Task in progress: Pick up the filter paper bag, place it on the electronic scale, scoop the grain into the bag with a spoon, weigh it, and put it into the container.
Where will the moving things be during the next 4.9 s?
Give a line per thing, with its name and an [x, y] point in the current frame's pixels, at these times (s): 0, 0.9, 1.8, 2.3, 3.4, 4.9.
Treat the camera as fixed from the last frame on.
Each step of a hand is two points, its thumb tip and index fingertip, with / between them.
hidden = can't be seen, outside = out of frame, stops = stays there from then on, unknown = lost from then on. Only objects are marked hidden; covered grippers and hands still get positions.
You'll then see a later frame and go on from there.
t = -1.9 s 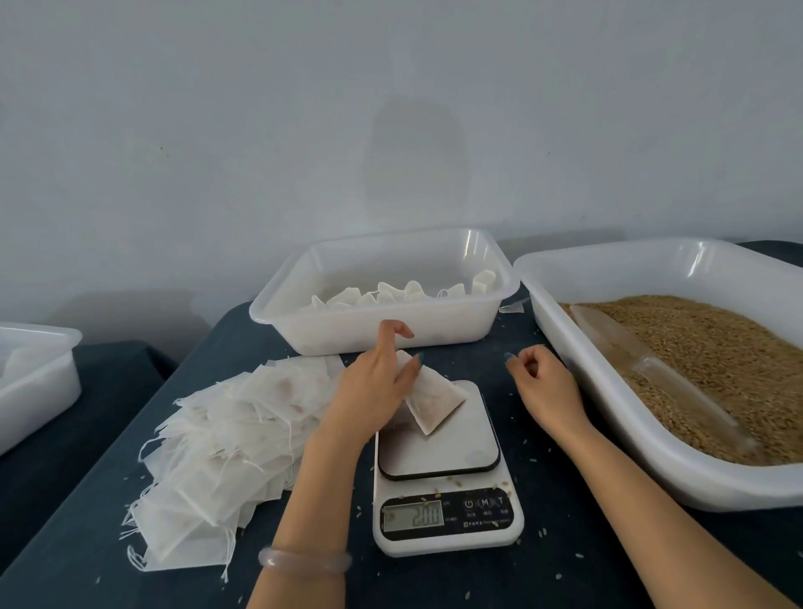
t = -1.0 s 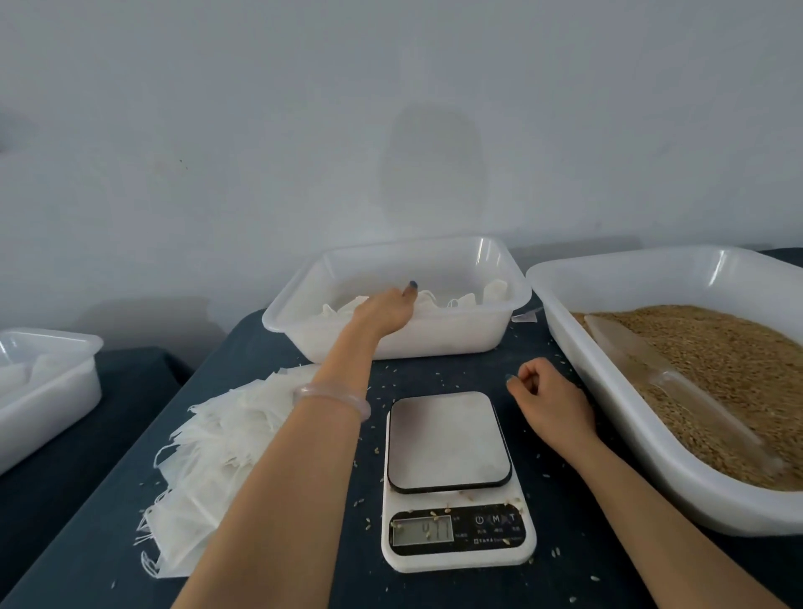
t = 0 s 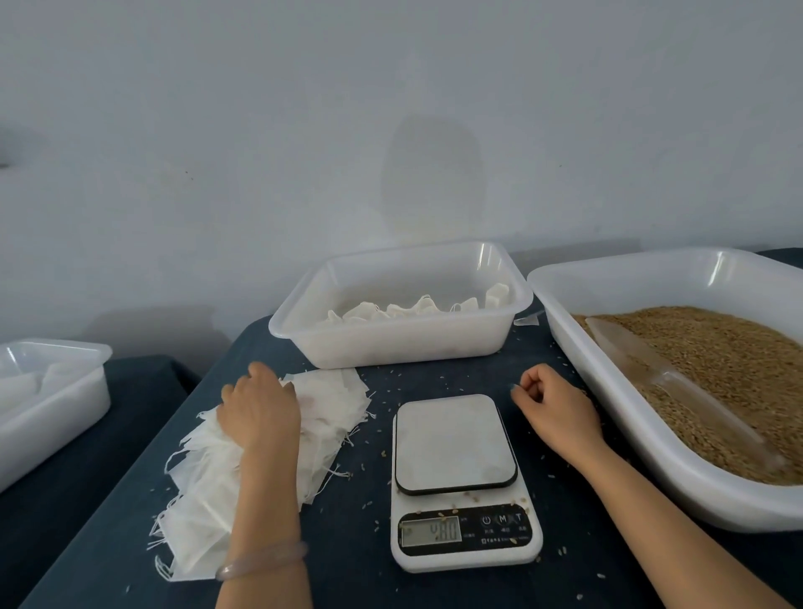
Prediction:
white filter paper bag: hidden [338, 345] [454, 377] [459, 389] [456, 389] [447, 387]
left hand: [282, 384]/[263, 381] [322, 343]/[322, 333] [471, 372]/[451, 350] [489, 396]/[469, 349] [474, 410]/[472, 371] [467, 393]/[446, 370]
right hand: [510, 386]/[520, 392] [509, 383]/[519, 386] [476, 393]/[466, 360] [484, 376]/[488, 372] [462, 402]/[467, 394] [670, 375]/[672, 362]

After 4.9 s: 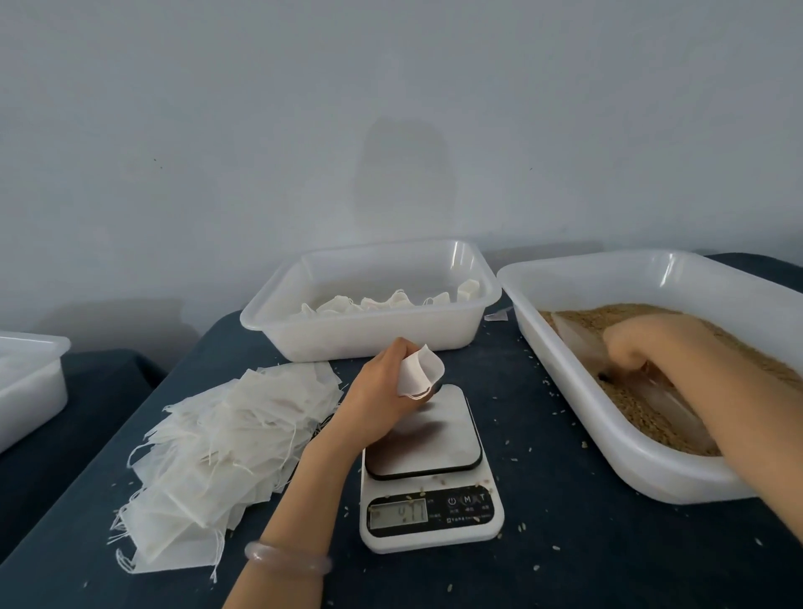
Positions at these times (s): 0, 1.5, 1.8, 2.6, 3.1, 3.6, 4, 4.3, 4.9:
white filter paper bag: [418, 377] [404, 364] [405, 372] [404, 388] [408, 391] [408, 389] [408, 389] [405, 381] [407, 380]
clear plastic scoop: [627, 369] [594, 300] [554, 286] [495, 316] [486, 306] [485, 300] [490, 298] [501, 300] [584, 288]
left hand: [437, 382]/[417, 360] [419, 376]/[415, 360] [422, 381]/[419, 361] [429, 388]/[425, 364] [439, 388]/[434, 361] [437, 385]/[432, 356] [436, 384]/[432, 357] [435, 377]/[431, 363] [418, 341]/[444, 351]
right hand: [623, 365]/[626, 354] [592, 281]/[601, 314] [563, 279]/[548, 286] [500, 307]/[486, 299] [488, 299]/[476, 291] [486, 291]/[479, 281] [495, 289]/[486, 278] [507, 292]/[498, 291] [579, 279]/[586, 295]

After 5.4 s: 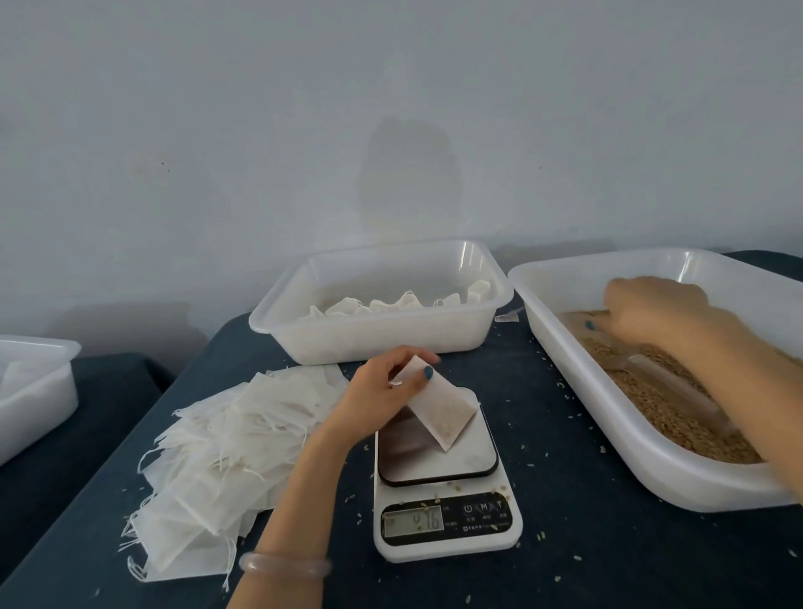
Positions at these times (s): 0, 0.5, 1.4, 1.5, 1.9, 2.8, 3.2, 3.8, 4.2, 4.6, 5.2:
white filter paper bag: [438, 403] [429, 405] [434, 408] [434, 411] [383, 422] [453, 288] hidden hidden hidden hidden hidden
white filter paper bag: hidden hidden hidden hidden hidden hidden hidden hidden [321, 383] [367, 350] [459, 343]
left hand: [430, 365]/[439, 360] [385, 341]/[398, 350] [416, 366]/[415, 369] [418, 375]/[421, 371] [376, 377]/[375, 372] [434, 297]/[430, 308] [327, 310]/[336, 292] [287, 362]/[273, 355] [300, 372]/[298, 379] [355, 359]/[346, 343] [437, 378]/[442, 347]
right hand: [593, 317]/[623, 322] [486, 365]/[500, 378] [498, 370]/[507, 380] [498, 369]/[507, 380] [496, 368]/[505, 380] [489, 379]/[497, 384] [488, 380]/[498, 389] [486, 383]/[496, 389] [486, 382]/[496, 390] [471, 375]/[483, 385] [481, 359]/[470, 362]

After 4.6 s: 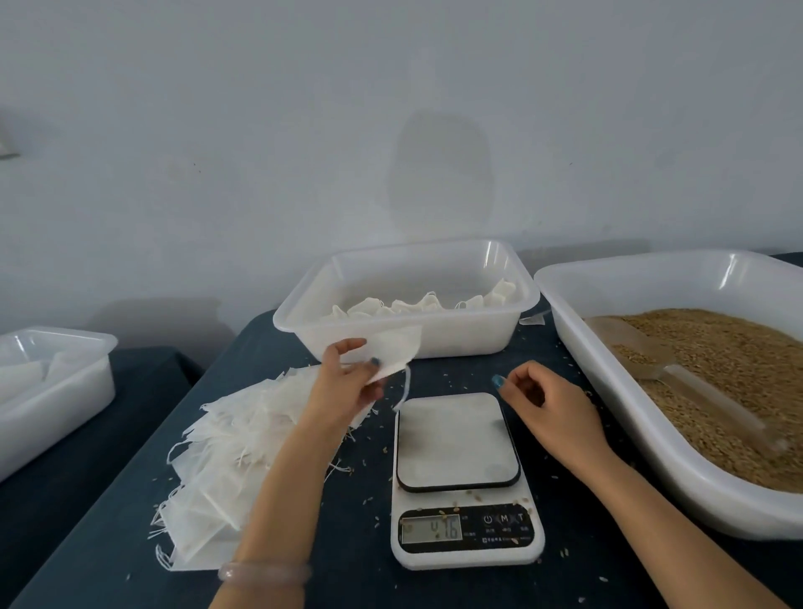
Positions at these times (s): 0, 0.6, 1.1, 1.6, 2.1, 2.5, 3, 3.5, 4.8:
white filter paper bag: [388, 352] [481, 348] [455, 390] [474, 396] [468, 392] [473, 391] [465, 391] [450, 384] [451, 386]
clear plastic scoop: [669, 372] [669, 372] [669, 372] [669, 372] [669, 372] [669, 372] [669, 372] hidden [647, 360]
left hand: [375, 361]/[367, 345] [457, 383]/[464, 351] [465, 380]/[448, 344] [497, 421]/[480, 359] [480, 406]/[471, 358] [486, 414]/[475, 366] [477, 401]/[470, 374] [462, 391]/[450, 372] [460, 396]/[451, 378]
right hand: [494, 381]/[505, 391] [504, 365]/[492, 368] [479, 393]/[480, 398] [474, 393]/[498, 412] [465, 405]/[471, 377] [467, 398]/[470, 394] [505, 370]/[494, 362] [540, 306]/[531, 288] [626, 355]/[624, 360]

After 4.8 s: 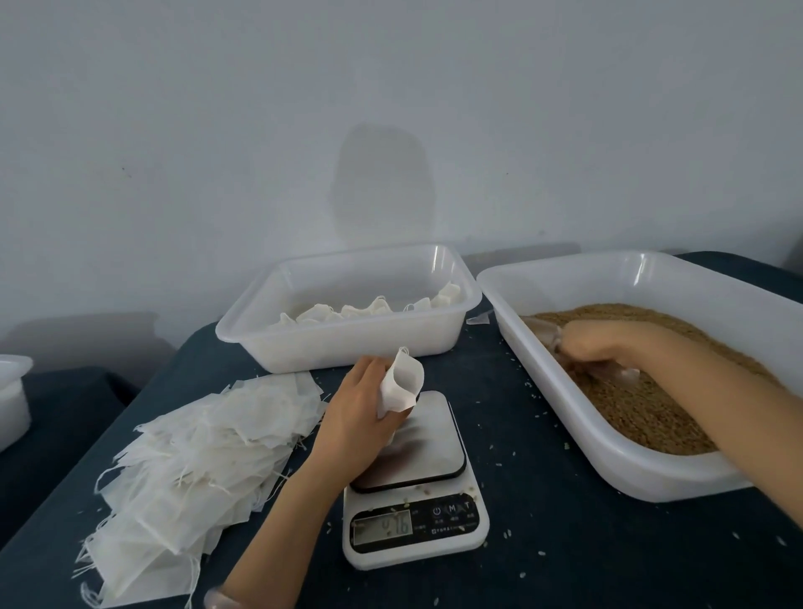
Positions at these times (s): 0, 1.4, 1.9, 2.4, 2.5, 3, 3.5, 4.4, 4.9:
white filter paper bag: [400, 385] [393, 391] [394, 405] [394, 404] [394, 403] [389, 398] [388, 399] [383, 410] [385, 410]
clear plastic scoop: [575, 349] [482, 329] [463, 316] [466, 305] [466, 304] [492, 326] [589, 319] [599, 369] [599, 369]
left hand: [409, 394]/[400, 377] [411, 400]/[397, 380] [427, 402]/[408, 379] [420, 395]/[414, 373] [418, 394]/[413, 373] [408, 375]/[412, 383] [380, 357]/[411, 359] [335, 352]/[351, 356] [367, 366]/[366, 364]
right hand: [558, 347]/[557, 351] [487, 331]/[471, 319] [467, 318]/[448, 303] [469, 302]/[448, 291] [471, 303]/[450, 291] [498, 330]/[481, 322] [573, 311]/[600, 331] [451, 364]/[464, 373] [460, 372]/[471, 384]

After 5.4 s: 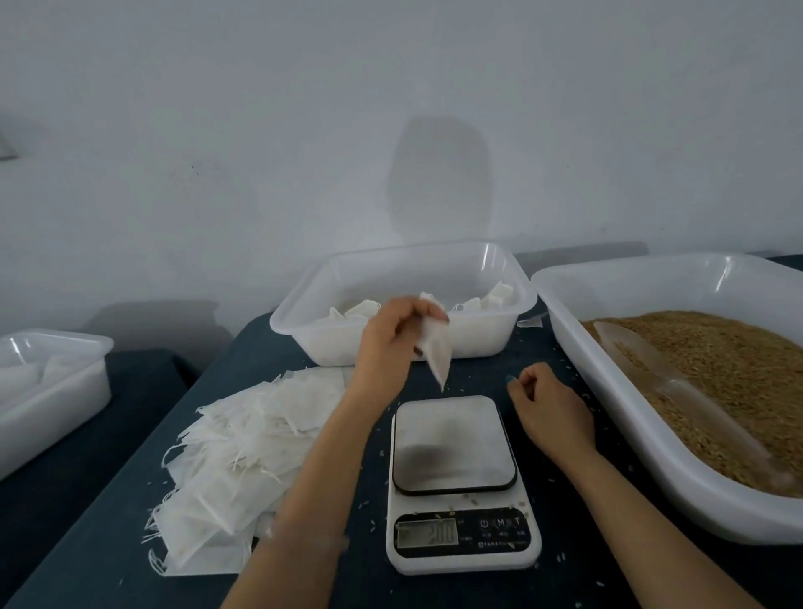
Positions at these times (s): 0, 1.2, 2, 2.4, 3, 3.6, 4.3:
white filter paper bag: [434, 342] [446, 301] stops
white filter paper bag: hidden hidden [328, 378] [409, 368] [459, 394] [433, 381] [447, 417]
left hand: [407, 329]/[439, 322] [393, 331]/[400, 320] [306, 362]/[303, 361] [385, 351]/[384, 353] [418, 358]/[418, 361] [436, 373]/[411, 363] [483, 435]/[456, 350]
right hand: [511, 376]/[521, 389] [505, 385]/[516, 397] [503, 387]/[514, 396] [500, 368]/[509, 381] [468, 380]/[466, 369] [462, 377]/[460, 358] [450, 384]/[454, 384]

